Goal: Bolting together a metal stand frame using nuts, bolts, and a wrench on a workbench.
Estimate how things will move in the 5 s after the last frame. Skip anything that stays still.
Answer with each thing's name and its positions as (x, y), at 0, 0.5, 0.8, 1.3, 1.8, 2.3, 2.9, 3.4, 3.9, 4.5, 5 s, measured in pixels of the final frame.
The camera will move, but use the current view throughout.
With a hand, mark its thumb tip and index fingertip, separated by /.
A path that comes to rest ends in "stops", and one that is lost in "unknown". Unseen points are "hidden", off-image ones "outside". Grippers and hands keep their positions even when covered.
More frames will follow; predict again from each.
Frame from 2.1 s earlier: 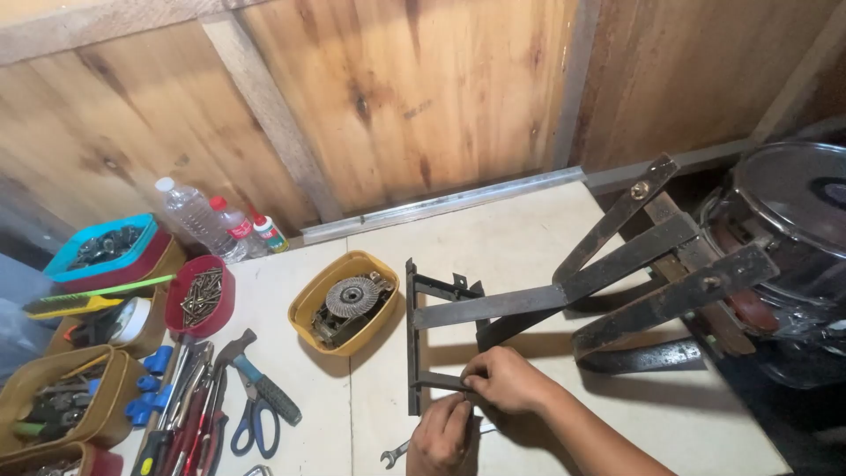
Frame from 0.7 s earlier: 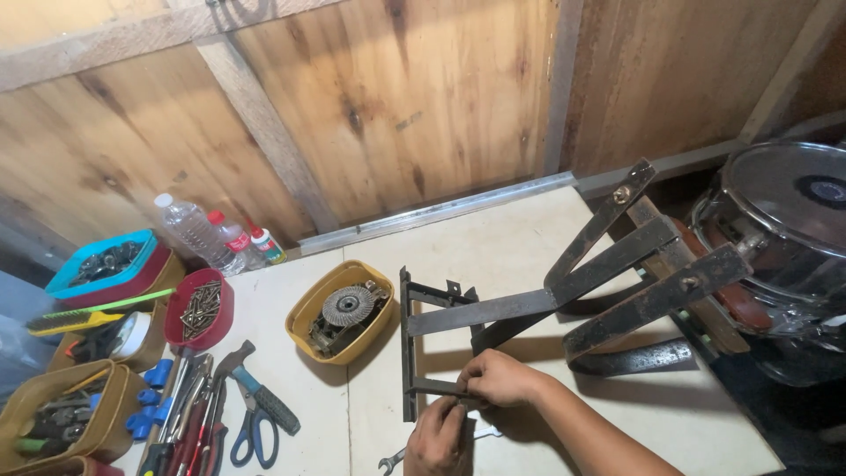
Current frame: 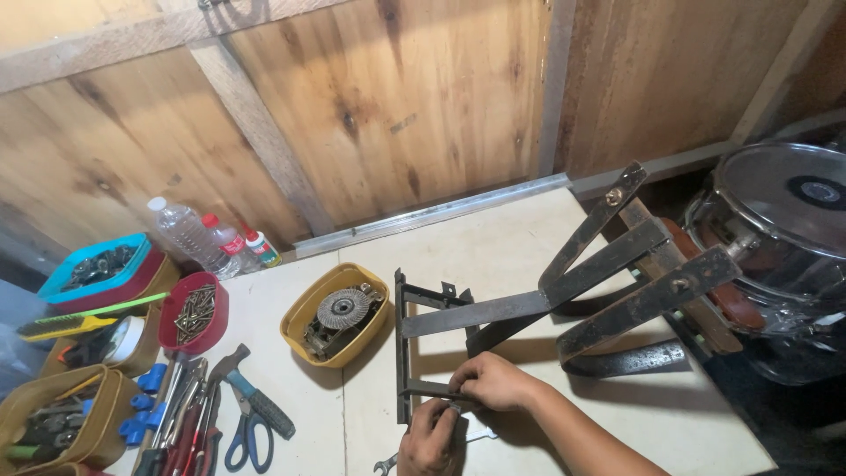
left hand: (450, 413)/(455, 409) (455, 419)/(462, 409) (464, 409)/(466, 391) (468, 407)/(460, 393) (477, 410)/(461, 403) (458, 404)/(451, 404) (466, 412)/(441, 410) (449, 406)/(440, 412) (450, 414)/(444, 405) (456, 413)/(445, 405) (448, 420)/(438, 407)
right hand: (464, 387)/(452, 395) (470, 387)/(451, 395) (469, 382)/(451, 391) (477, 378)/(460, 378) (502, 399)/(490, 397) (501, 403)/(489, 391) (471, 461)/(456, 441) (473, 464)/(458, 422) (474, 463)/(462, 417) (494, 424)/(488, 399) (466, 447)/(457, 421)

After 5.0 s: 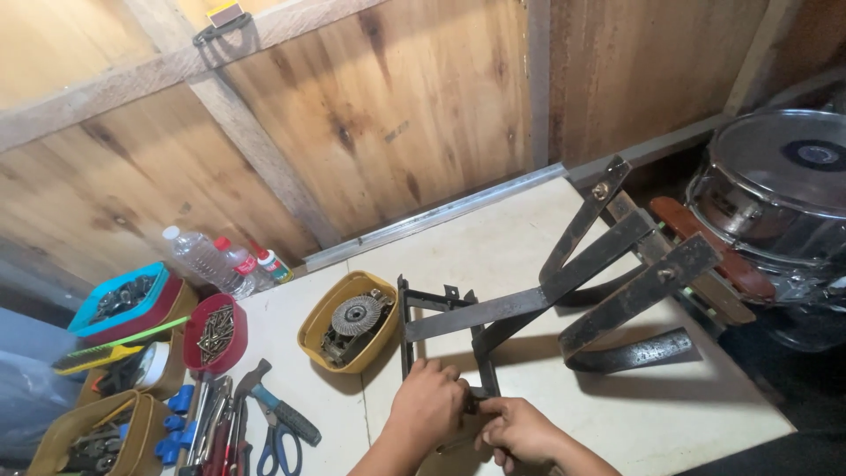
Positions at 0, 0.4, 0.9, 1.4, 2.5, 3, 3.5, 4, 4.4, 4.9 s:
black metal stand frame: (543, 296) (547, 304) (515, 289) (496, 289) stops
left hand: (465, 411)/(455, 400) (472, 419)/(453, 406) (475, 411)/(469, 410) (482, 407)/(472, 402) (483, 403)/(473, 400) (482, 404)/(472, 399) (485, 406)/(480, 385) (482, 404)/(474, 391) stops
right hand: (485, 436)/(475, 412) (487, 437)/(477, 422) (513, 429)/(494, 420) (521, 405)/(514, 395) (487, 378)/(476, 368) (494, 378)/(473, 365) (490, 383)/(472, 350) (497, 385)/(477, 354) (494, 386)/(478, 358) (498, 388)/(482, 375)

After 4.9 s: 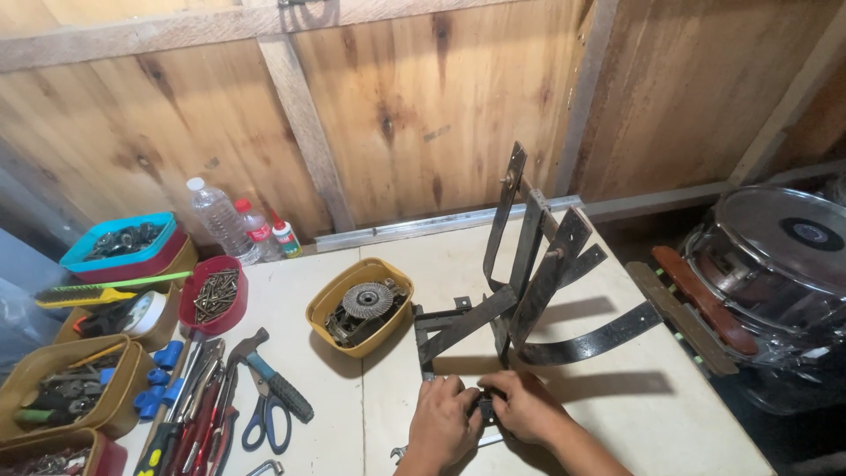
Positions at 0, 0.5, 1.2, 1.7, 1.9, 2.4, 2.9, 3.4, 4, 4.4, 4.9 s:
right hand: (496, 397)/(481, 382) (490, 390)/(485, 391) (503, 404)/(500, 381) (478, 383)/(494, 385) (478, 385)/(498, 377) (479, 386)/(495, 388) (476, 388)/(496, 381) (478, 384)/(490, 392) (492, 390)/(489, 399) (494, 389)/(486, 391) (495, 394)/(497, 392)

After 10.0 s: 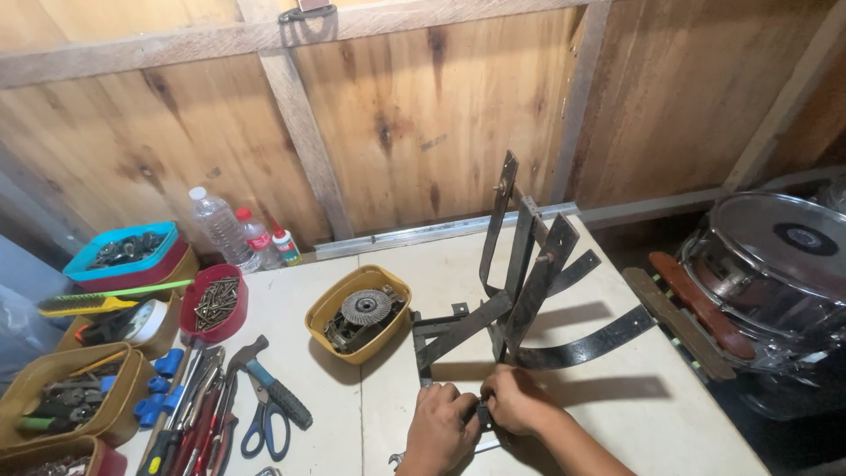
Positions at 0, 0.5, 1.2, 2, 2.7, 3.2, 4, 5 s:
black metal stand frame: (505, 301) (505, 302) (517, 294) (516, 288) (516, 288) (511, 287) stops
left hand: (483, 411)/(469, 406) (483, 413)/(472, 409) (516, 415)/(507, 408) (540, 399)/(531, 398) (539, 406)/(527, 407) (539, 411)/(538, 377) (539, 410)/(537, 364) (524, 382)/(528, 384)
right hand: (492, 397)/(484, 396) (493, 397)/(484, 399) (554, 405)/(554, 393) (553, 386)/(561, 374) (552, 386)/(562, 373) (556, 383)/(564, 375) (553, 382)/(565, 379) (553, 381)/(565, 383)

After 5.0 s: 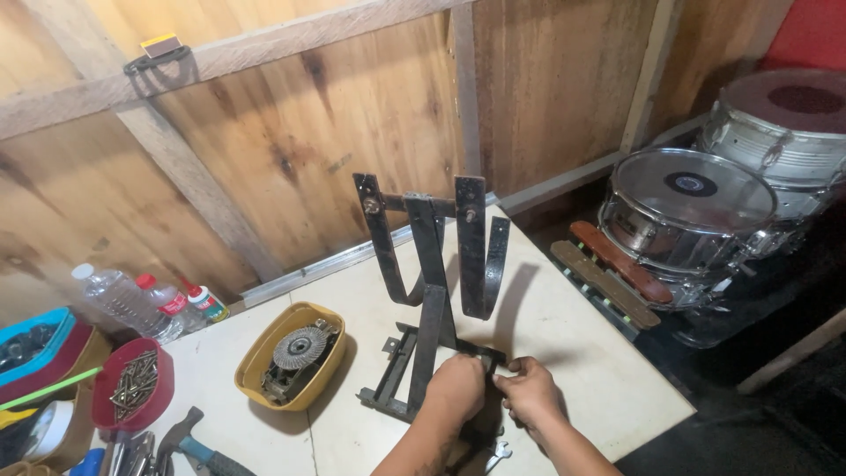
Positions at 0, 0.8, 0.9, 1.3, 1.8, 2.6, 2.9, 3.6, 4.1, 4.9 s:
left hand: (471, 382)/(475, 382) (466, 385)/(470, 386) (467, 384)/(473, 383) (465, 383)/(475, 382) (469, 389)/(473, 388) (457, 401)/(467, 390) (460, 401)/(472, 372) (457, 401)/(466, 390) (467, 391)/(478, 372) (466, 374)/(469, 379)

